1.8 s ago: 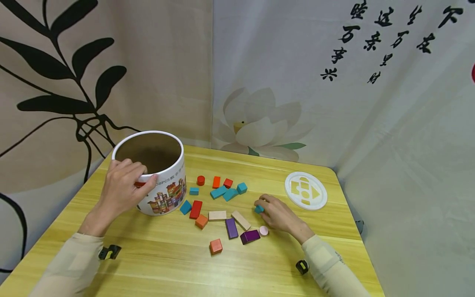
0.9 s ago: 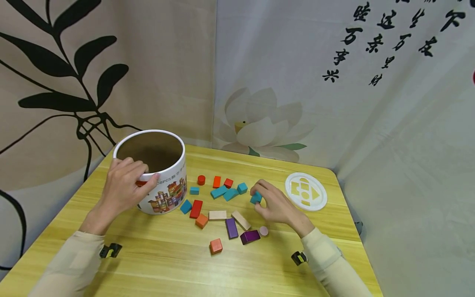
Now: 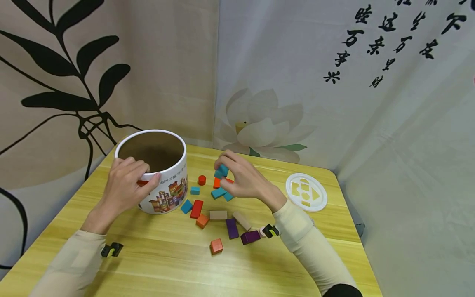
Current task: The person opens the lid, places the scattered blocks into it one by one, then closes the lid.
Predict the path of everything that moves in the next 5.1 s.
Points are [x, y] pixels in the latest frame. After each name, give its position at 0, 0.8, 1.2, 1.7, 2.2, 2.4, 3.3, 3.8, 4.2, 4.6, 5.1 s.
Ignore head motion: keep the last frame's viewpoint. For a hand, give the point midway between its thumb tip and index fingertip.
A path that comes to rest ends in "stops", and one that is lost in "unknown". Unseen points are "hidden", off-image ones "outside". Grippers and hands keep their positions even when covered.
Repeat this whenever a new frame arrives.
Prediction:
small teal block: [221, 172] [193, 152] [177, 146] [167, 144] hidden hidden hidden hidden hidden hidden hidden
right hand: [217, 173] [188, 154] [171, 148] [162, 145] [150, 142] [149, 142] [170, 148] [202, 162] [230, 180] [248, 204] [255, 224]

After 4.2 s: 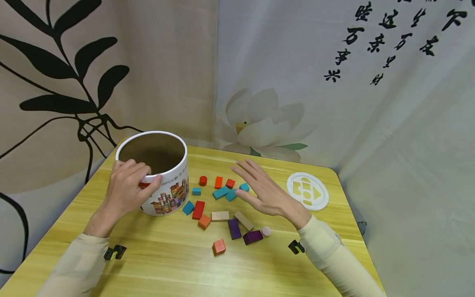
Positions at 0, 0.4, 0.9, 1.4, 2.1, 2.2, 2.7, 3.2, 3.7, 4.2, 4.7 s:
pink cylinder block: [266, 232] [266, 232] [266, 232] [266, 232] [267, 233] [267, 233] [269, 231] [263, 206] [240, 190] [219, 174] [198, 162]
right hand: [232, 180] [250, 204] [257, 224] [259, 231] [261, 235] [262, 236] [264, 233] [256, 209] [235, 192] [214, 177] [191, 164]

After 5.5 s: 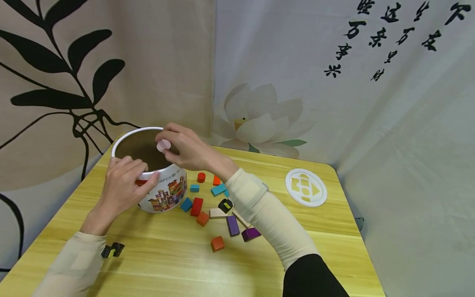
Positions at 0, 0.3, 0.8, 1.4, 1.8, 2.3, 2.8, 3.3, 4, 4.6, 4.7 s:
pink cylinder block: [163, 145] [158, 143] [160, 166] hidden hidden hidden hidden hidden hidden hidden hidden
right hand: [157, 147] [153, 144] [150, 146] [158, 152] [177, 160] [207, 172] [233, 181] [238, 186] [240, 190] [239, 183] [238, 180]

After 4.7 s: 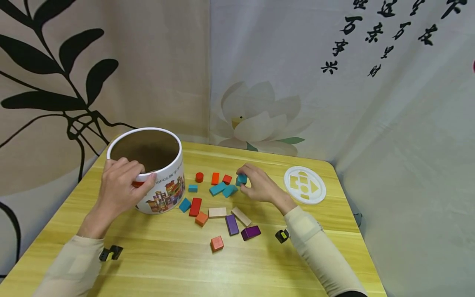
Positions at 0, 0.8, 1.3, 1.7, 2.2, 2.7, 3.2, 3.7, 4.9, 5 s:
teal cube block: [241, 180] [214, 152] [182, 140] [165, 136] [153, 139] hidden hidden hidden hidden hidden
right hand: [236, 180] [208, 152] [177, 140] [159, 136] [146, 138] [142, 141] [148, 138] [180, 148] [239, 220] [240, 225]

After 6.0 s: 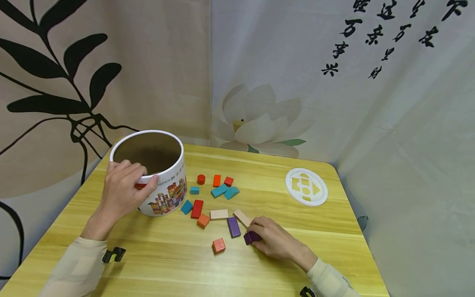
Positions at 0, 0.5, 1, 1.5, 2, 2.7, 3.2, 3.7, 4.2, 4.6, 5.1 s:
dark magenta rectangular block: [252, 237] [254, 228] [244, 207] [220, 182] [194, 162] [168, 146] [152, 142] [146, 141] hidden hidden hidden
right hand: [247, 238] [247, 229] [236, 209] [213, 183] [186, 163] [160, 146] [145, 141] [139, 140] [138, 138] [147, 140] [167, 152]

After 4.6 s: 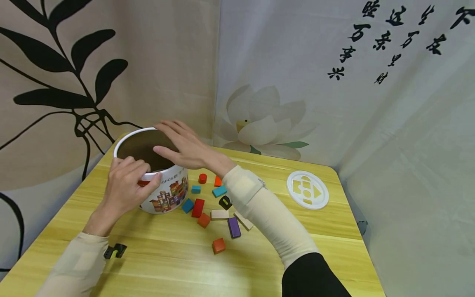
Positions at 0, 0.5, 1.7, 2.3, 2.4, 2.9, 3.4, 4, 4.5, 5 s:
teal arch block: [233, 193] [233, 193] [233, 193] [234, 195] [236, 196] [239, 194] [230, 177] [209, 153] [189, 144] [172, 137]
right hand: [152, 138] [172, 150] [227, 191] [230, 196] [231, 197] [233, 195] [224, 178] [201, 154] [181, 144] [164, 137]

